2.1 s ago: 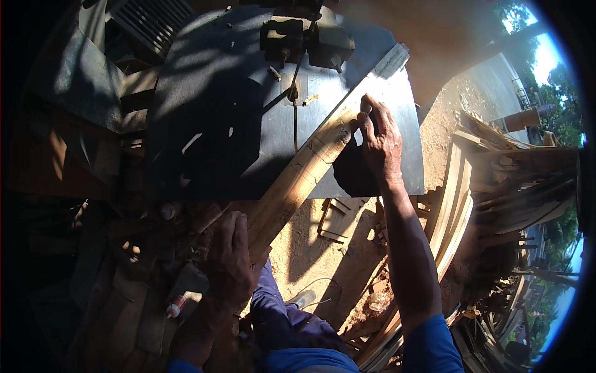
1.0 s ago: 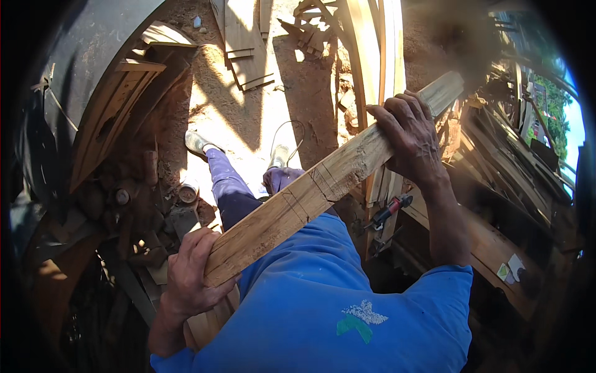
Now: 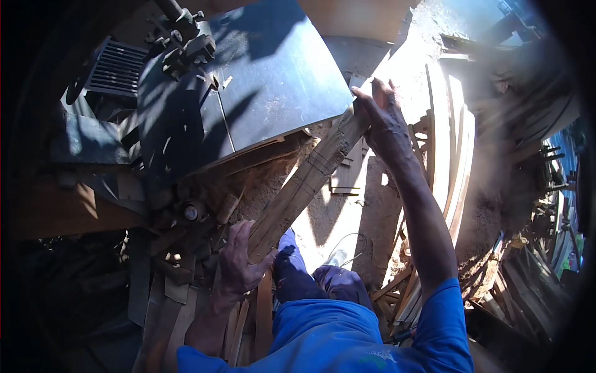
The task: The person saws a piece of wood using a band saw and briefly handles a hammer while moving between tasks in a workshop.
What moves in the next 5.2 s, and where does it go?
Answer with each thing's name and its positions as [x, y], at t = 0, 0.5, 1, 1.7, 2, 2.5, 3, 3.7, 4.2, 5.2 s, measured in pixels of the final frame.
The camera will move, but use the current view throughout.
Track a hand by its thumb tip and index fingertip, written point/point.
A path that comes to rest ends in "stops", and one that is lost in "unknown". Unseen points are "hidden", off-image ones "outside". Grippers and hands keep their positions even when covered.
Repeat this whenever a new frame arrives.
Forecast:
long wooden plank with pencil marks: [326, 157] [246, 97] [229, 85] [226, 84] [225, 84] stops
left hand: [273, 253]/[252, 221] [239, 190]/[211, 172] [231, 177]/[201, 147] [218, 175]/[194, 144] [215, 175]/[192, 144] [214, 174]/[192, 143] [211, 174]/[189, 141] [210, 172]/[189, 139] stops
right hand: [362, 122]/[356, 91] [263, 87]/[272, 66] [248, 69]/[247, 53] [249, 67]/[247, 51] [251, 74]/[245, 52] [251, 73]/[245, 52] [250, 72]/[245, 50] stops

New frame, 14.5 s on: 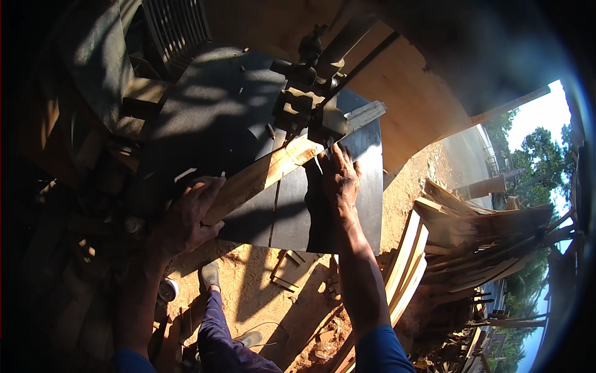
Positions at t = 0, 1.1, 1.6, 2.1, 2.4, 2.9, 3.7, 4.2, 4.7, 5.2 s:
long wooden plank with pencil marks: [294, 154] [286, 220] [291, 208] [292, 209] [292, 204] [294, 197] [296, 195] stops
left hand: [218, 228]/[221, 174] [206, 164]/[226, 138] [242, 129]/[248, 100] [244, 124]/[249, 98] [246, 125]/[246, 97] [247, 122]/[248, 95] [249, 116]/[252, 90] stops
right hand: [318, 160]/[331, 141] [321, 274]/[329, 252] [305, 266]/[318, 239] [326, 158]/[311, 142] [352, 162]/[351, 142] [321, 273]/[323, 244] [322, 267]/[325, 238] stops

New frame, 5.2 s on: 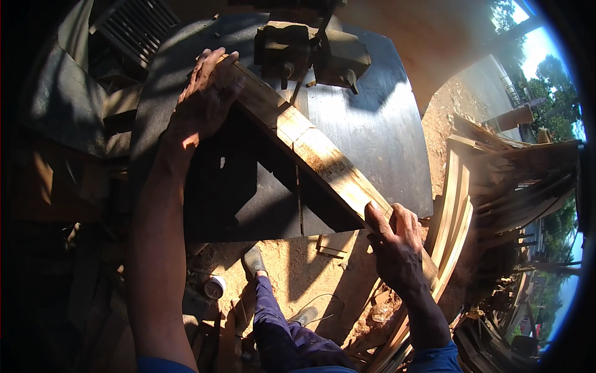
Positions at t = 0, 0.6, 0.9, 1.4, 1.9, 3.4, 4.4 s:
left hand: [241, 81]/[234, 51] [238, 81]/[235, 53] [236, 81]/[233, 53] [237, 80]/[233, 55] [237, 79]/[231, 54] [232, 81]/[225, 58] [233, 78]/[223, 58]
right hand: [374, 238]/[371, 205] [378, 233]/[373, 204] [376, 235]/[374, 203] [379, 231]/[375, 201] [382, 228]/[374, 198] [386, 220]/[378, 191] [388, 215]/[382, 185]

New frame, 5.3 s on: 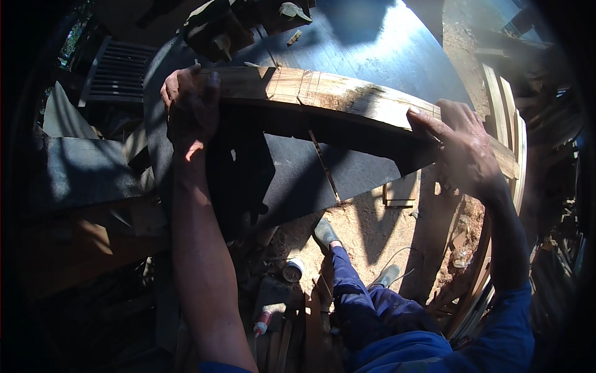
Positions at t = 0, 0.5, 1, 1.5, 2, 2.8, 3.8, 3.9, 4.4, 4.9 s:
long wooden plank with pencil marks: [339, 94] [341, 93] [341, 92] [344, 92] [341, 91] [399, 167] [431, 324] [437, 315] [430, 301] [384, 283]
left hand: [218, 75]/[198, 66] [216, 75]/[197, 67] [219, 75]/[200, 67] [218, 75]/[201, 66] [219, 77]/[198, 68] [231, 153]/[201, 136] [368, 323]/[358, 307] [368, 323]/[356, 310] [406, 325]/[393, 313] [417, 329]/[394, 314]
right hand: [434, 141]/[416, 111] [437, 138]/[416, 109] [436, 131]/[415, 107] [441, 134]/[417, 106] [441, 134]/[416, 109] [470, 192]/[481, 165] [441, 351]/[445, 344] [440, 347]/[447, 339] [446, 310]/[453, 309] [407, 306]/[397, 295]

